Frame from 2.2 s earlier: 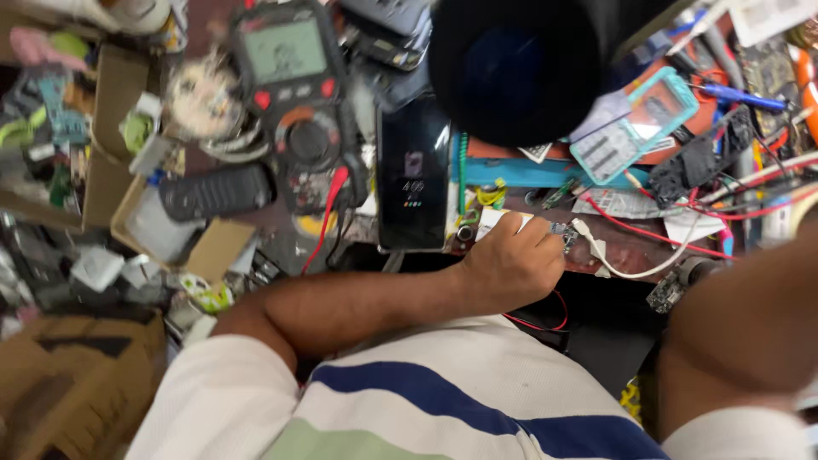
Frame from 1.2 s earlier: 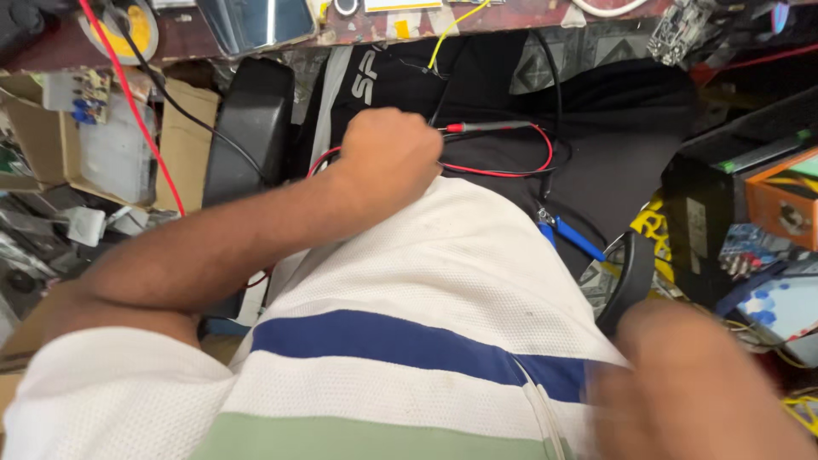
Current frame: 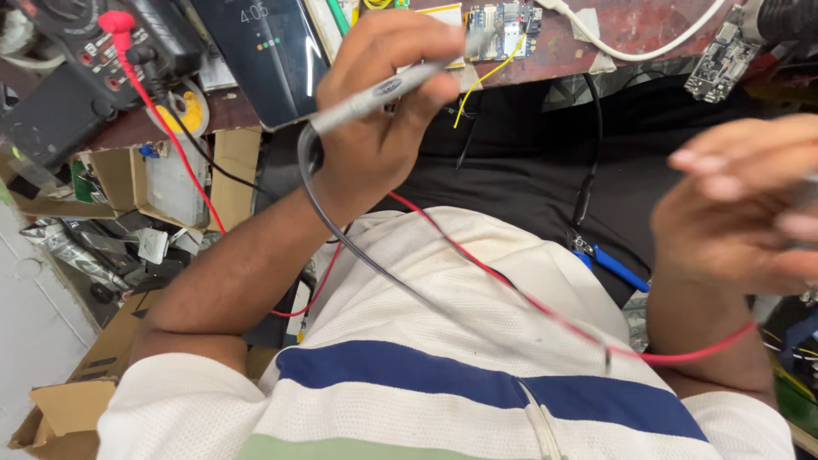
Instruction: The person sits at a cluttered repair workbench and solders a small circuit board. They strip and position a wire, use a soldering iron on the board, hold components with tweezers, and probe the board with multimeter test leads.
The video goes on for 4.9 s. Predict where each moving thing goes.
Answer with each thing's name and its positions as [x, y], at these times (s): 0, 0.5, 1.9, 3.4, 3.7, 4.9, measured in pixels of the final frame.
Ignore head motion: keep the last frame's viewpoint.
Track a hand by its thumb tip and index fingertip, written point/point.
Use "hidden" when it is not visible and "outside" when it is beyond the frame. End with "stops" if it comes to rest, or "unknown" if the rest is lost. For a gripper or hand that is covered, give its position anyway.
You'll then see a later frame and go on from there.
grey multimeter probe with red tip and red lead: [805, 194] [604, 72] outside [644, 27] [641, 25] outside
grey multimeter probe with black lead: [394, 86] [426, 67] [442, 69] [462, 88] [468, 93] [450, 58]
left hand: [452, 89]/[445, 43] [491, 31]/[478, 15] [509, 15]/outside [511, 30]/outside [507, 34]/[499, 8] outside
right hand: [806, 251]/[749, 192] [570, 30]/[591, 5] outside [585, 7]/[582, 3] [581, 2]/[580, 3] outside

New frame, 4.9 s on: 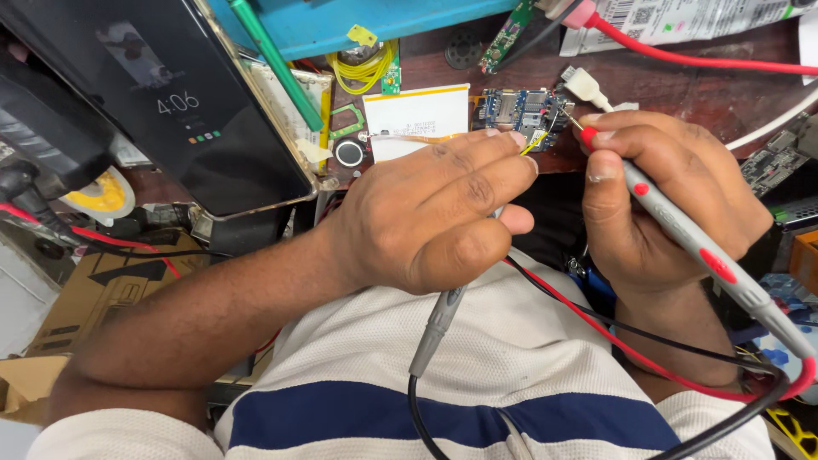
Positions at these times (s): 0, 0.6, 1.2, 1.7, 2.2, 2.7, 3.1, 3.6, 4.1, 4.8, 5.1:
grey multimeter probe with red tip and red lead: [693, 239] [692, 233] [672, 191] [700, 242] [705, 237] [701, 238] [702, 237] [709, 235] [679, 199] [548, 440] [541, 361]
grey multimeter probe with black lead: [449, 303] [449, 303] [466, 299] [446, 315] [443, 312] [444, 313] [443, 316] [444, 319] [459, 309] outside [482, 396]
left hand: [526, 212]/[485, 220] [525, 211]/[478, 223] [519, 231]/[510, 226] [523, 226]/[480, 237] [522, 222]/[481, 233] [521, 225]/[480, 236] [521, 224]/[479, 237] [520, 225]/[482, 236] [512, 240]/[503, 236] [525, 434]/[566, 445] [479, 362]/[522, 349]
right hand: [602, 139]/[608, 141] [610, 145]/[611, 148] [617, 151]/[617, 148] [608, 153]/[610, 152] [603, 146]/[608, 147] [602, 146]/[606, 151] [605, 147]/[607, 148] [612, 142]/[615, 152] [615, 156]/[612, 155] [521, 387]/[516, 377] [572, 366]/[580, 333]

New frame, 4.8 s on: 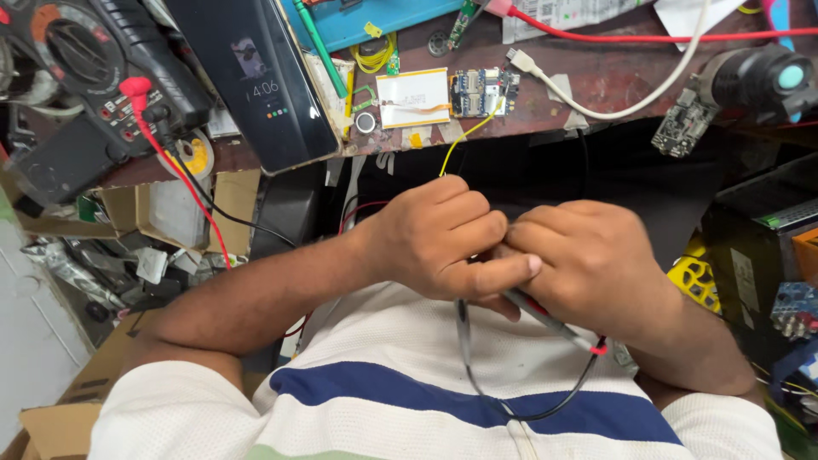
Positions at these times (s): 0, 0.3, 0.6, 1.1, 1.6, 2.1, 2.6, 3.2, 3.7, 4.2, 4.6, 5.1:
grey multimeter probe with red tip and red lead: [537, 310] [538, 288] [433, 227] hidden hidden hidden hidden hidden hidden hidden hidden hidden
grey multimeter probe with black lead: [461, 316] [486, 332] hidden hidden hidden hidden hidden hidden hidden hidden hidden hidden
short yellow wire: [465, 133] [465, 133] [465, 133] [465, 133] [475, 127] [478, 120] [494, 117] [484, 116] [493, 95] [502, 74] [496, 117] [493, 119]
left hand: [514, 304]/[537, 261] [481, 298]/[518, 274] [406, 257]/[411, 237] [478, 226]/[455, 209] [468, 151]/[454, 151] [461, 130]/[449, 140] [462, 134]/[460, 128] [475, 113]/[476, 93] [497, 53]/[500, 40] [494, 49]/[501, 26] [489, 118]/[497, 95] [473, 136]/[475, 119]
right hand: [507, 265]/[500, 250] [558, 263]/[561, 232] [534, 290]/[523, 246] [475, 266]/[476, 247] [487, 214]/[492, 196] [515, 137]/[522, 119] [523, 131]/[528, 116] [497, 134]/[495, 104] [505, 132]/[497, 102] [508, 132]/[497, 102] [504, 132]/[498, 102] [506, 138]/[504, 110]

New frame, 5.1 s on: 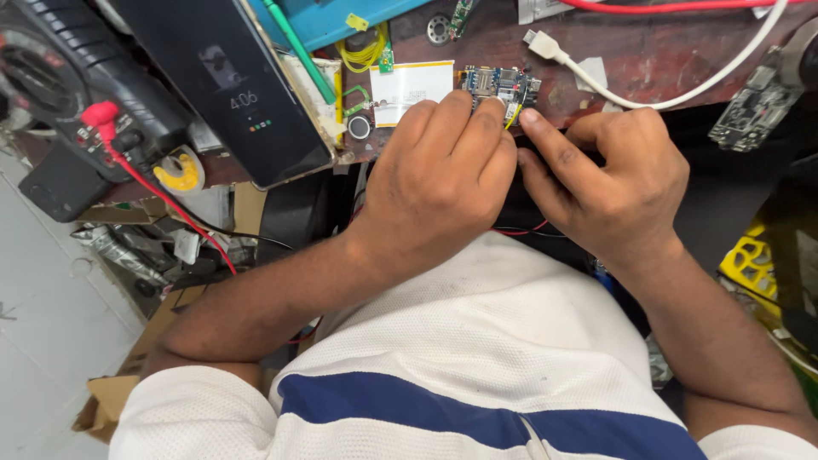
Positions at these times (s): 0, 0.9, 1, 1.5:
short yellow wire: [514, 118] [493, 116] [491, 116] [476, 88]
left hand: [486, 150]/[488, 131] [503, 143]/[483, 120] [501, 142]/[480, 122] [475, 113]/[458, 101]

